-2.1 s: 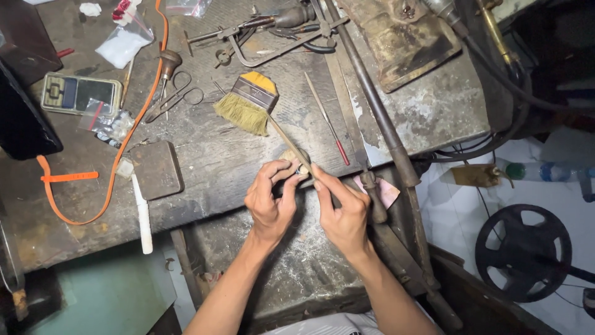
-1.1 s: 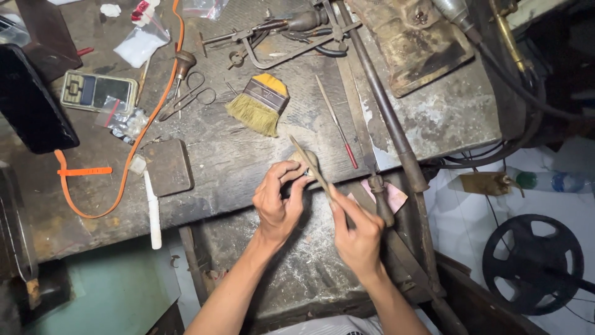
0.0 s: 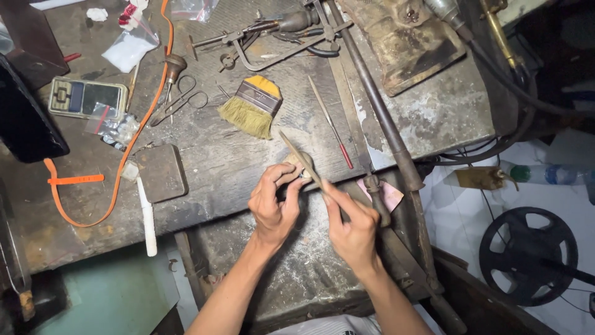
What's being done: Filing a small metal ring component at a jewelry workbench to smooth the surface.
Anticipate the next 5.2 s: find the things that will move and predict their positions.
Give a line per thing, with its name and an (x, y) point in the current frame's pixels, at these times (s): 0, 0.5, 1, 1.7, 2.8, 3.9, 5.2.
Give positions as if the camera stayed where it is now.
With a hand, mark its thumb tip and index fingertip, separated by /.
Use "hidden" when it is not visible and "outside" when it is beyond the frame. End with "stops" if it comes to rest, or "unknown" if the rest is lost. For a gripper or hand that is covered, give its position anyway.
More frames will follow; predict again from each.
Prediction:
flat metal file with blue handle: (313, 175) (324, 182) (334, 197) (331, 197) (325, 192) (310, 168) (308, 165)
left hand: (304, 175)/(293, 172) (298, 173)/(293, 162) (311, 174)/(310, 149) (309, 173)/(317, 160) stops
right hand: (328, 199)/(321, 185) (338, 209)/(336, 188) (342, 217)/(343, 201) (339, 216)/(339, 200) (334, 207)/(329, 194) (323, 189)/(324, 172) (323, 188)/(317, 176)

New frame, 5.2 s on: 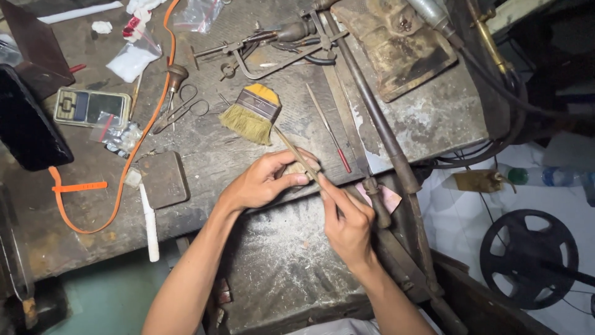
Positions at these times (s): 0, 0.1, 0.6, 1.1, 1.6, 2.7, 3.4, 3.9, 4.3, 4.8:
flat metal file with blue handle: (310, 170) (319, 185) (327, 198) (329, 197) (326, 189) (356, 220) (336, 206) (328, 199) (328, 196) (324, 190)
left hand: (307, 180)/(317, 169) (307, 179)/(315, 169) (308, 177)/(319, 165) (309, 178)/(320, 166) (308, 180)/(320, 166) (309, 181)/(316, 167) (312, 183)/(322, 170) (313, 185)/(319, 145) (311, 181)/(319, 169) (311, 179)/(318, 168)
right hand: (325, 192)/(318, 181) (331, 204)/(324, 193) (336, 215)/(338, 200) (339, 216)/(340, 199) (335, 207)/(337, 191) (361, 249)/(370, 227) (348, 229)/(348, 212) (340, 219)/(339, 204) (338, 218)/(337, 203) (334, 212)/(334, 197)

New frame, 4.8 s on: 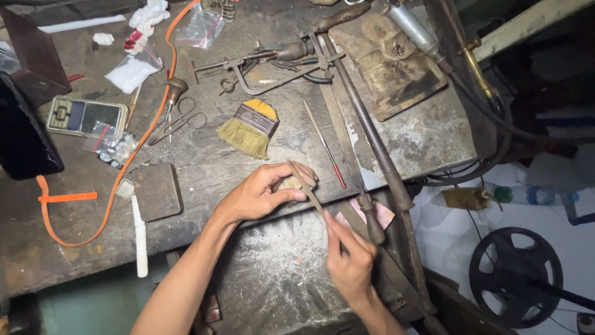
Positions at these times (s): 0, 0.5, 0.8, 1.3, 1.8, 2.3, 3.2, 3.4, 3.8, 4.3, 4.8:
flat metal file with blue handle: (318, 207) (307, 186) (320, 210) (313, 197) (301, 181) (303, 185) (311, 198) (317, 202) (321, 213) (315, 199) (308, 183)
right hand: (327, 229)/(328, 214) (319, 212)/(319, 195) (329, 232)/(330, 216) (322, 219)/(324, 203) (317, 204)/(315, 189) (320, 212)/(313, 199) (319, 223)/(322, 207) (323, 224)/(325, 209) (326, 231)/(329, 218) (323, 221)/(325, 208) (319, 206)/(313, 194)

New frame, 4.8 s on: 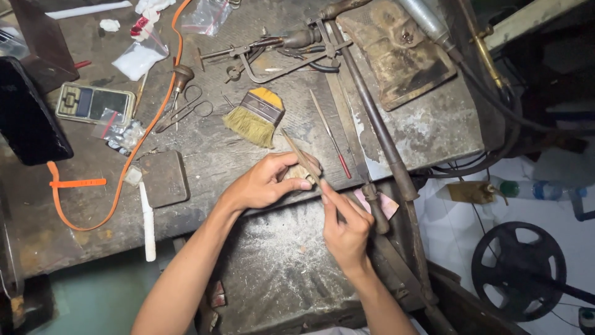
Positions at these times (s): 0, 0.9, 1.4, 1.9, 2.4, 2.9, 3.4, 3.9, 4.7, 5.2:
flat metal file with blue handle: (312, 173) (312, 171) (313, 174) (324, 195) (325, 199) (328, 204) (321, 210) (322, 206) (319, 196) (324, 208)
left hand: (316, 187)/(317, 175) (312, 186)/(320, 176) (316, 188)/(318, 174) (316, 187)/(318, 173) (310, 186)/(317, 172) (317, 196)/(304, 177) (312, 191)/(303, 175) (311, 187)/(306, 182) stops
right hand: (323, 195)/(318, 184) (324, 195)/(324, 180) (324, 197)/(319, 186) (333, 214)/(329, 204) (334, 218)/(335, 204) (334, 229)/(343, 209) (327, 229)/(328, 213) (332, 226)/(327, 211) (332, 220)/(327, 205) (334, 227)/(328, 211)

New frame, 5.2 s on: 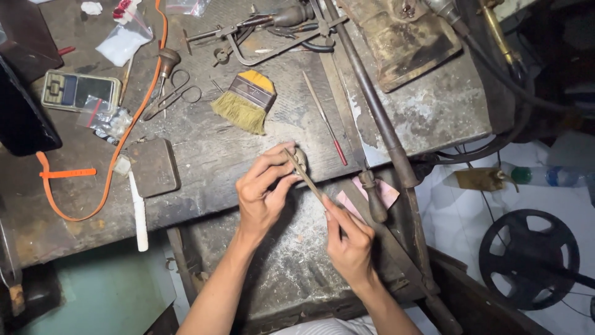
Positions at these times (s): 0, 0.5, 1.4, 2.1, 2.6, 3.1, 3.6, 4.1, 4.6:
flat metal file with blue handle: (318, 194) (314, 183) (308, 174) (315, 188) (312, 181) (304, 164) (302, 161) (306, 171) (311, 178)
right hand: (329, 214)/(322, 197) (328, 204)/(320, 188) (324, 198)/(317, 184) (326, 210)/(327, 193) (326, 203)/(318, 187) (320, 189)/(313, 173) (317, 182)/(309, 168) (323, 196)/(316, 181) (323, 199)/(321, 181)

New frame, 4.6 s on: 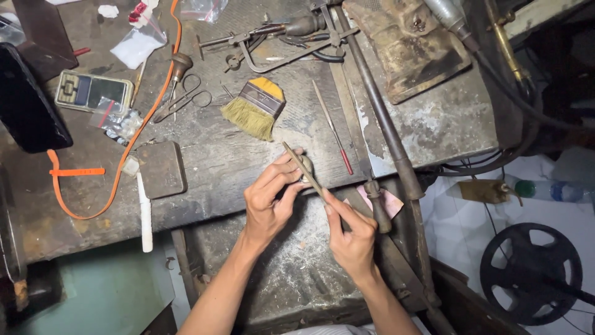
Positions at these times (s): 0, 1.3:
flat metal file with blue handle: (316, 186) (307, 164)
right hand: (327, 208)/(326, 190) (319, 186)/(318, 168)

